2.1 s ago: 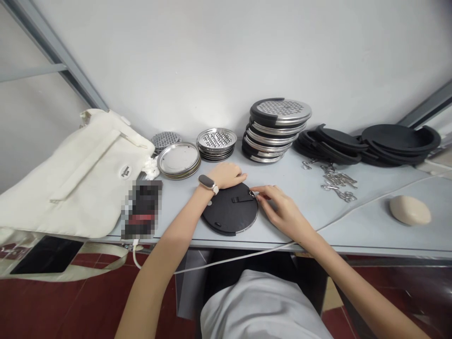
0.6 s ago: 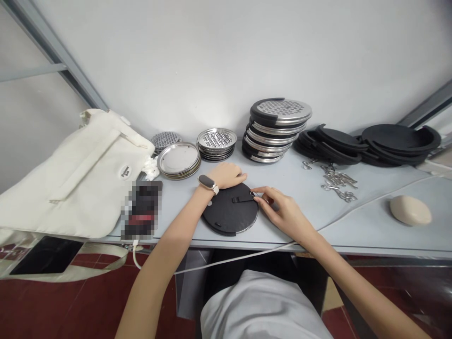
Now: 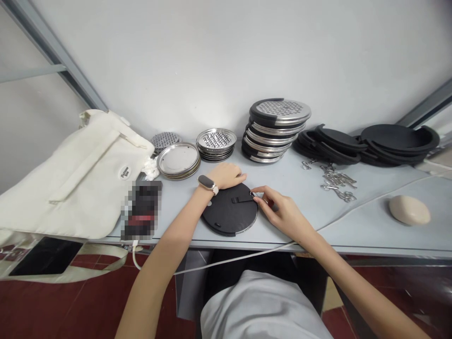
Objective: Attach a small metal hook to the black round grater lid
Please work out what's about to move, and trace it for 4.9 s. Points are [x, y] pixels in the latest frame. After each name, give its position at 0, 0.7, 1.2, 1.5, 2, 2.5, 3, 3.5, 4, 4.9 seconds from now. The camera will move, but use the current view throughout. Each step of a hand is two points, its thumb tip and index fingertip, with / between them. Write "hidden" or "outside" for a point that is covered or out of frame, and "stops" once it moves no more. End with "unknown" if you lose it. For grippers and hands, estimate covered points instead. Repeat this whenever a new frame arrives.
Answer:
right hand: [258, 200]/[251, 194] [258, 200]/[250, 193] [258, 200]/[252, 195] [258, 199]/[257, 195] [259, 198]/[258, 200] [262, 196]/[258, 198] [261, 196]/[254, 193] [260, 197]/[248, 191] stops

